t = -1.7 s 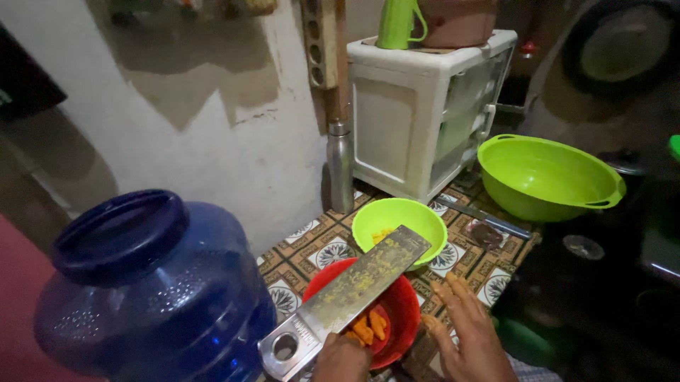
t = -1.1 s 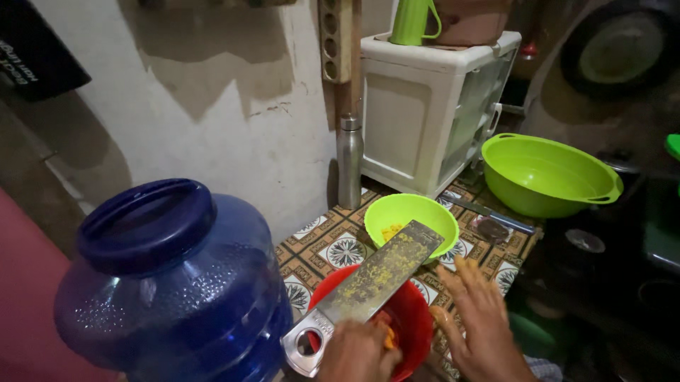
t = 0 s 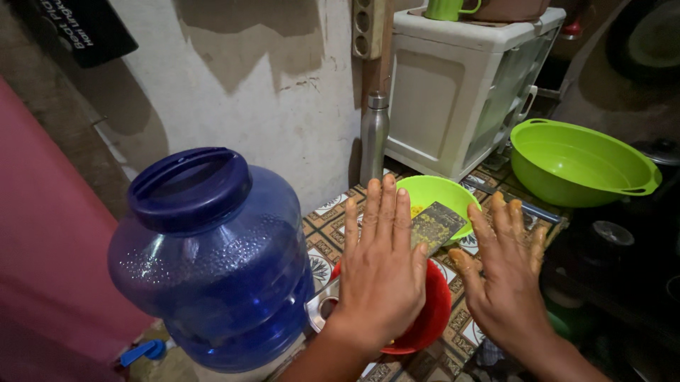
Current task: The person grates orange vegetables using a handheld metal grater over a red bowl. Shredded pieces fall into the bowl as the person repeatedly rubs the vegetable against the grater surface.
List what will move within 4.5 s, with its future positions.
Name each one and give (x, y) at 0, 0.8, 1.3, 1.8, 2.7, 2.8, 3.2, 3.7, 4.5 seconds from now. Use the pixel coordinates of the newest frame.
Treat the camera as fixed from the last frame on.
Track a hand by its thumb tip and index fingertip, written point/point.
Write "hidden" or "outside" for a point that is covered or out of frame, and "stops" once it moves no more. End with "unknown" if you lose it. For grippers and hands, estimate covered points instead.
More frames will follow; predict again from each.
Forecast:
flat metal grater: (428, 233) (428, 233) (418, 247) (401, 246) (397, 223) (403, 222) (381, 181) (348, 192) (335, 194)
small lime-green bowl: (438, 204) (438, 204) (438, 204) (438, 204) (442, 206) (452, 206) (462, 212) stops
red plastic bowl: (420, 310) (420, 310) (420, 310) (402, 271) (411, 276) stops
left hand: (425, 245)/(399, 191) (406, 265)/(390, 231) (356, 294)/(326, 280) (331, 294)/(324, 301) (319, 246)/(321, 250) (322, 242)/(323, 244) (296, 182)/(299, 185) (277, 159)/(273, 158) (278, 156)/(272, 159)
right hand: (455, 257)/(475, 206) (450, 266)/(459, 225) (472, 278)/(480, 275) (439, 273)/(445, 285) (478, 231)/(477, 246) (483, 242)/(487, 244) (448, 266)/(452, 295) (444, 254)/(455, 249) (452, 212)/(445, 207)

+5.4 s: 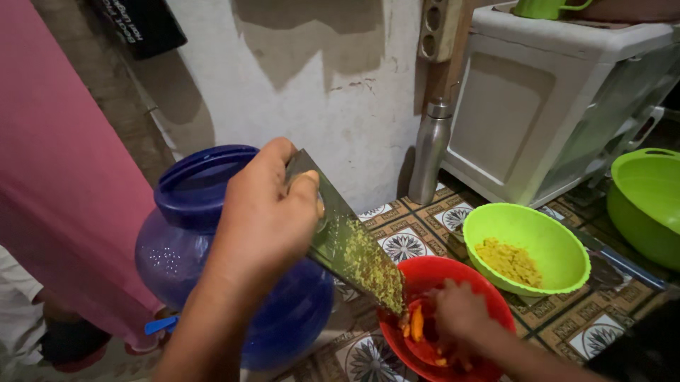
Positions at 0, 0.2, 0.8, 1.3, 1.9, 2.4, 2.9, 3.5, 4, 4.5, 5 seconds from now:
flat metal grater: (345, 242) (346, 240) (366, 252) (364, 252) (360, 264) (356, 272) (360, 292) (364, 287) (378, 262) (377, 252) (382, 257)
orange turmeric piece: hidden hidden hidden hidden hidden (476, 323) (468, 323) (467, 330) (459, 308) (440, 293) (458, 293)
left hand: (313, 173)/(310, 161) (315, 173)/(306, 178) (343, 186)/(336, 182) (323, 193)/(313, 180) (311, 199)/(297, 202) (303, 207)/(288, 211) (296, 236)/(279, 226) (308, 227)/(294, 226) (338, 194)/(328, 183) (349, 182)/(350, 182) (348, 180)/(350, 180)
right hand: (436, 316)/(431, 304) (419, 333)/(410, 298) (452, 330)/(447, 316) (463, 335)/(453, 310) (483, 326)/(479, 317) (486, 334)/(478, 321) (474, 338)/(472, 328) (477, 343)/(474, 331) (466, 309)/(464, 300) (443, 295)/(441, 291) (459, 294)/(454, 286)

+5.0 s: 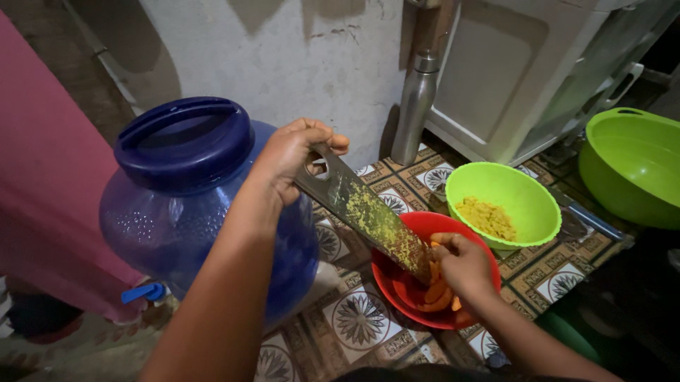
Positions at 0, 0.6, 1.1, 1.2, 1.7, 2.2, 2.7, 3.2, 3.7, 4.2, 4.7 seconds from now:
orange turmeric piece: (436, 245) (447, 240) (435, 247) (429, 244) (407, 234) (401, 232) (394, 232) stops
left hand: (325, 131)/(328, 132) (312, 123)/(313, 122) (332, 142)/(326, 135) (327, 148)/(331, 135) (322, 151)/(328, 139) stops
right hand: (437, 246)/(432, 238) (448, 243)/(442, 234) (438, 249)/(436, 245) (434, 246)/(431, 242) (412, 235)/(414, 234) (406, 238)/(406, 236) (401, 234)/(401, 232) (399, 231)/(400, 231) (401, 233)/(402, 233) (400, 232)/(400, 231) (405, 235)/(401, 233)

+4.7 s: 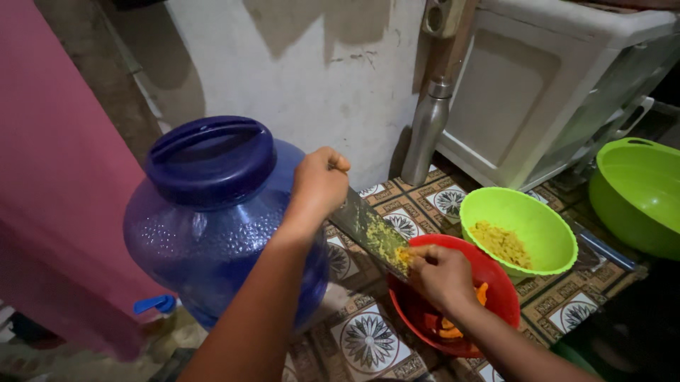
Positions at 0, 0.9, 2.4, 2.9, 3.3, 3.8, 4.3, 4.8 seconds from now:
orange turmeric piece: (405, 256) (431, 275) (437, 283) (435, 278) (431, 271) (426, 266) (426, 273) (426, 278)
right hand: (416, 259)/(412, 257) (437, 279)/(433, 277) (434, 285)/(429, 285) (428, 275)/(427, 277) (425, 269)/(425, 274) (427, 269)/(427, 265) (427, 281)/(425, 276) (426, 283)/(423, 278)

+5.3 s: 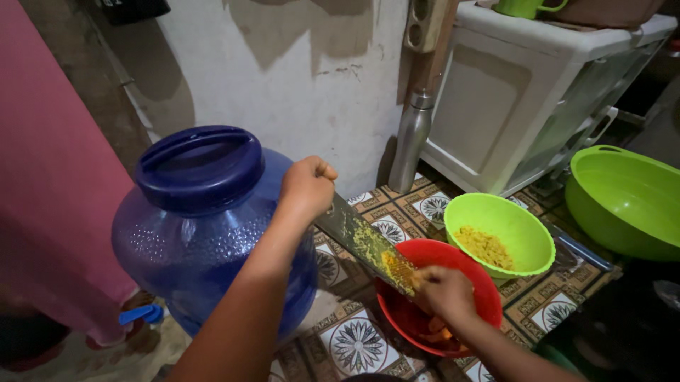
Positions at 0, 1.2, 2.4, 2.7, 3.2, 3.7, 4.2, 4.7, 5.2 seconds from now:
orange turmeric piece: (416, 278) (394, 262) (404, 270) (398, 266) stops
right hand: (417, 281)/(417, 282) (402, 263)/(398, 258) (411, 270)/(406, 267) (405, 269)/(403, 266) stops

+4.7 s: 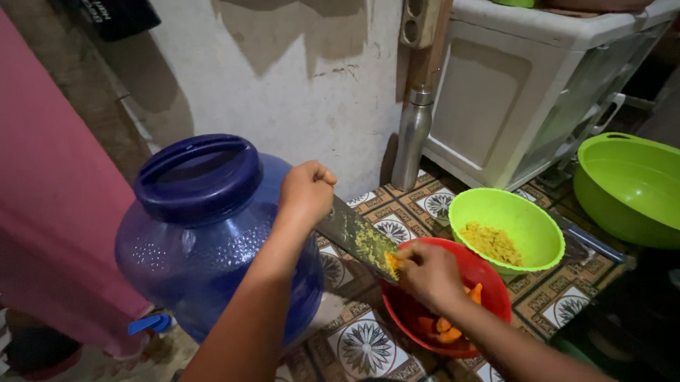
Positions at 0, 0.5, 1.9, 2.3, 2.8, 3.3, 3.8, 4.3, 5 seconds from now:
orange turmeric piece: (396, 262) (401, 263) (401, 265) (414, 269) (405, 263) (398, 259) (397, 260) (396, 259) (426, 274)
right hand: (406, 265)/(405, 261) (408, 266)/(408, 265) (410, 268)/(408, 265) (417, 272)/(415, 268) (413, 267)/(411, 263) (409, 262)/(406, 257) (408, 262)/(406, 259) (408, 261)/(405, 257) (425, 272)/(425, 268)

